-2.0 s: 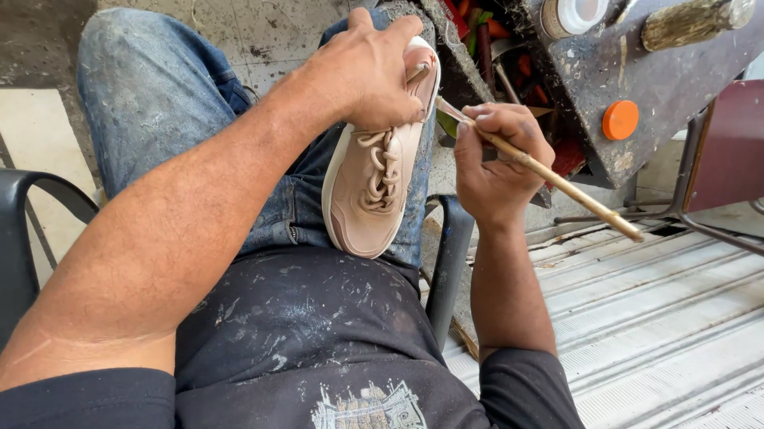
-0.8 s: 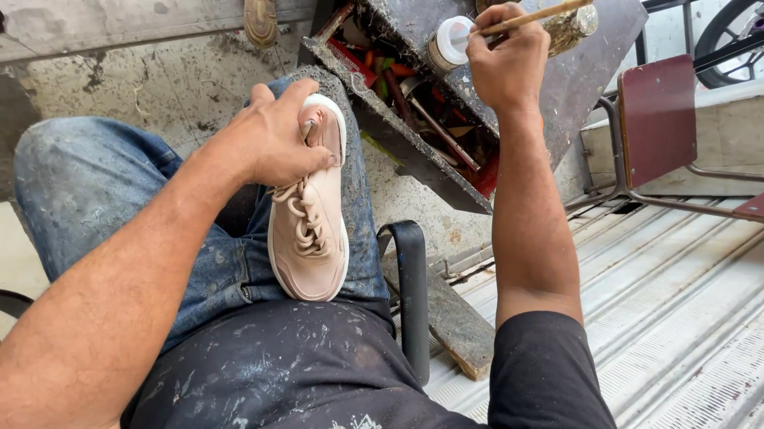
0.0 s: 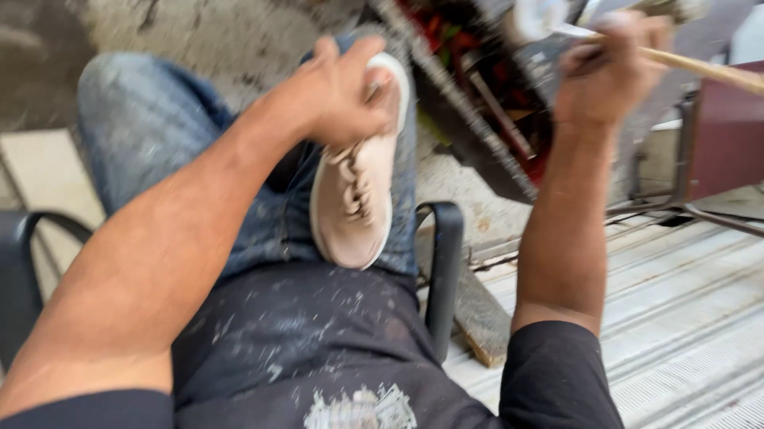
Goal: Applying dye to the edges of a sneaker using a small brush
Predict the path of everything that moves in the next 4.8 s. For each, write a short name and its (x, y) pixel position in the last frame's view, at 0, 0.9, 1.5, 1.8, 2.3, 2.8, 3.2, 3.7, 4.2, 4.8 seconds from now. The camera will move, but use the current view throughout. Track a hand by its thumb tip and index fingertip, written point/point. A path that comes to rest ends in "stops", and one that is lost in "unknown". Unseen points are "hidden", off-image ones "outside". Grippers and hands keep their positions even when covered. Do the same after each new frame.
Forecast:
small wooden-handled paintbrush: (664, 57) (503, 173) (491, 168) (488, 174) (469, 196) (477, 191) (467, 184) (531, 197) (508, 183) (475, 149)
left hand: (383, 110)/(376, 48) (374, 115)/(372, 76) (375, 114)/(371, 82) (375, 119)/(373, 81) (378, 123)/(369, 81) (382, 123)/(374, 74) (378, 119)/(382, 45) (399, 49)/(377, 81) (368, 80)/(363, 83) (372, 75)/(363, 82)
right hand: (608, 20)/(623, 38) (430, 137)/(445, 142) (417, 132)/(428, 138) (420, 130)/(433, 137) (414, 149)/(428, 155) (419, 142)/(432, 151) (420, 128)/(431, 139) (479, 133)/(497, 147) (453, 132)/(469, 141) (423, 106)/(437, 109)

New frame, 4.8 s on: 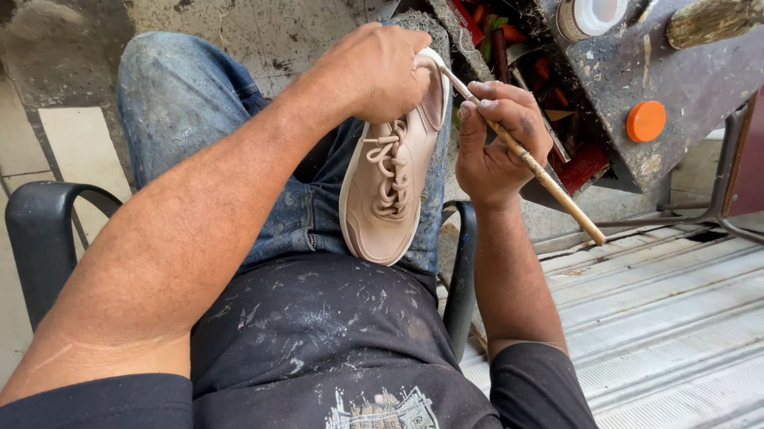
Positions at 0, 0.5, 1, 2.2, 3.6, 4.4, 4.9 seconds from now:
beige-pink sneaker with white sole: (390, 157) (391, 157) (389, 159) (399, 184) (381, 186) (383, 180) (390, 178)
small wooden-handled paintbrush: (522, 154) (491, 160) (514, 153) (539, 62) (496, 264) (464, 79) (449, 51)
left hand: (415, 71)/(405, 77) (421, 70)/(409, 77) (427, 69)/(414, 72) (417, 146)/(457, 47) (388, 186)/(399, 99) (395, 169)/(389, 91) (403, 171)/(407, 95)
right hand: (471, 106)/(484, 110) (453, 104)/(465, 119) (462, 102)/(476, 117) (485, 91)/(470, 60) (436, 273)/(440, 257) (432, 137)/(430, 95) (434, 124)/(446, 112)

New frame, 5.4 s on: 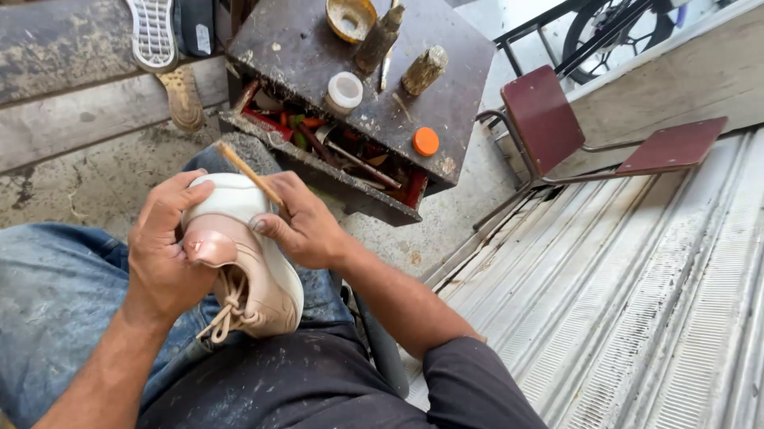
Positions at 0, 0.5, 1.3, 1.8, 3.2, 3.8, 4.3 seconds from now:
beige-pink sneaker with white sole: (245, 260) (245, 258) (256, 266) (243, 279) (229, 252) stops
small wooden-handled paintbrush: (253, 176) (262, 182) (278, 158) (255, 164) (245, 148) (236, 151) (237, 167)
left hand: (218, 227)/(209, 189) (225, 233)/(206, 189) (234, 246)/(227, 185) (251, 243)/(233, 186) (192, 219)/(205, 178) (228, 220)/(217, 178) (217, 213)/(204, 181)
right hand: (260, 222)/(252, 192) (263, 234)/(245, 190) (268, 203)/(264, 192) (251, 209)/(283, 201) (245, 194)/(253, 189) (239, 195)/(271, 191) (239, 209)/(239, 186)

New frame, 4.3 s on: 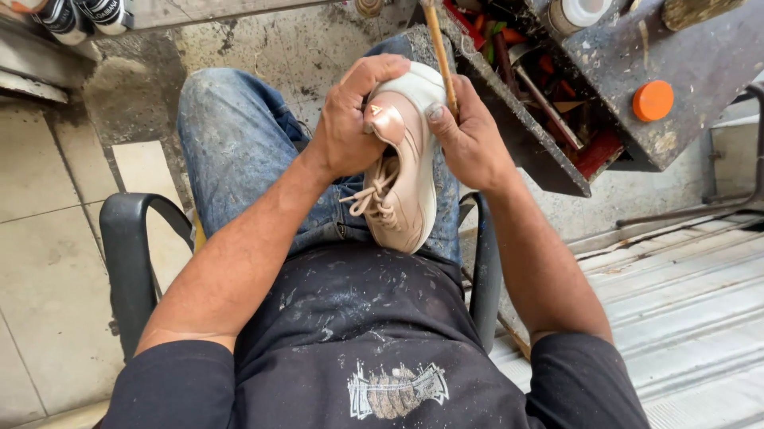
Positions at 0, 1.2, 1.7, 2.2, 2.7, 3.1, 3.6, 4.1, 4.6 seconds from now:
small wooden-handled paintbrush: (442, 60) (548, 152) (490, 169) (496, 165) (473, 167) (456, 179) (514, 113) (481, 67) (476, 76)
left hand: (401, 108)/(402, 66) (402, 115)/(395, 51) (402, 103)/(394, 50) (403, 105)/(393, 52) (403, 101)/(393, 49) (403, 103)/(396, 49) (411, 128)/(390, 52) (397, 134)/(401, 73) (402, 122)/(391, 69)
right hand: (430, 111)/(428, 85) (461, 127)/(473, 137) (438, 122)/(439, 134) (439, 122)/(443, 135) (435, 119)/(429, 134) (429, 124)/(423, 130) (481, 144)/(477, 137) (441, 131)/(436, 101) (429, 130)/(433, 110)

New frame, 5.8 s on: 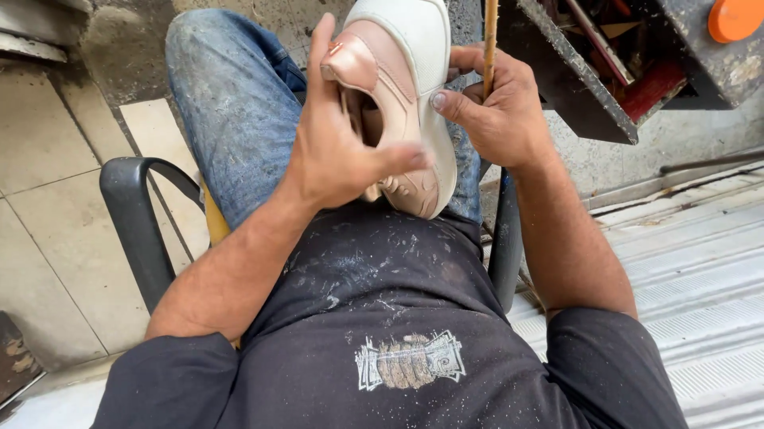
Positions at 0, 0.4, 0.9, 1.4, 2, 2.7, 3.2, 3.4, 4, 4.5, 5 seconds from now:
beige-pink sneaker with white sole: (403, 107) (417, 104) (424, 102) (420, 103) (422, 105) (421, 99) (415, 101) stops
small wooden-handled paintbrush: (489, 50) (487, 47) (701, 40) outside outside outside (588, 107) (558, 117) (481, 162) (502, 154) (485, 162)
left hand: (423, 159)/(323, 18) (413, 92)/(380, 7) (420, 74)/outside (421, 85)/outside (421, 84)/outside (431, 57)/outside (425, 76)/outside (422, 78)/outside (424, 79)/outside (429, 82)/outside (422, 78)/outside
right hand: (434, 93)/(435, 66) (456, 90)/(454, 57) (641, 25)/(604, 42) outside outside outside (506, 91)/(524, 86) (476, 86)/(490, 88) (446, 107)/(453, 112) stops

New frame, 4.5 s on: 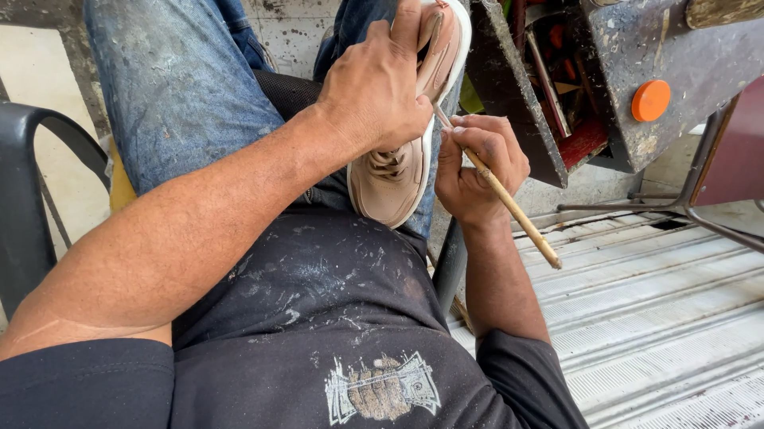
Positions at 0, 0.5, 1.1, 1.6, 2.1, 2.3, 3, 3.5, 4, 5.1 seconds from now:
small wooden-handled paintbrush: (497, 186) (480, 190) (466, 191) (502, 192) outside outside outside (757, 55) (595, 151) (488, 188)
left hand: (422, 97)/outside (419, 92)/outside (423, 94)/outside (428, 98)/(414, 0) (426, 93)/outside (452, 58)/outside (439, 79)/outside (447, 56)/outside (415, 101)/outside (413, 100)/outside
right hand: (447, 130)/(457, 137) (452, 131)/(455, 138) (447, 127)/(451, 137) (465, 127)/(475, 133) outside (738, 32)/(754, 14) outside (718, 4)/(712, 17) (502, 118)/(517, 118) (455, 131)/(454, 139)

